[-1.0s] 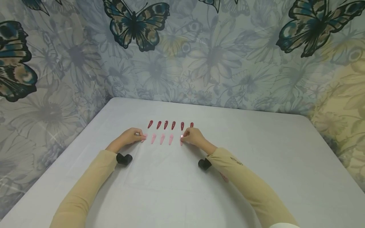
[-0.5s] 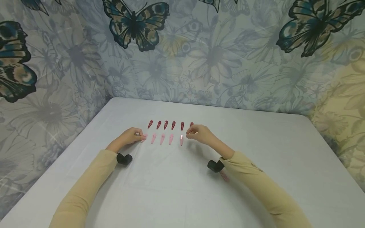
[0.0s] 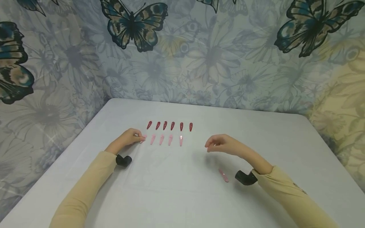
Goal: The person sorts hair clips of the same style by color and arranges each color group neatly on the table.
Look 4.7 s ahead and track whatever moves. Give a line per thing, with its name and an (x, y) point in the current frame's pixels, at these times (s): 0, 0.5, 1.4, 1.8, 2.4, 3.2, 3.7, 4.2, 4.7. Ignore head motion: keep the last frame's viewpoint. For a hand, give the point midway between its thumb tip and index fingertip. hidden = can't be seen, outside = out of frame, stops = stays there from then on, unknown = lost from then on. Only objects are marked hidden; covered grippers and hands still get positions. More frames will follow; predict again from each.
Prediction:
pink hair clip: (224, 175) (224, 175) (221, 174) (222, 173) (222, 172) (223, 167) (218, 159) (204, 151) (192, 144)
right hand: (212, 149) (228, 173) (226, 176) (227, 178) (228, 175) (226, 167) (222, 159) (208, 149) (196, 143)

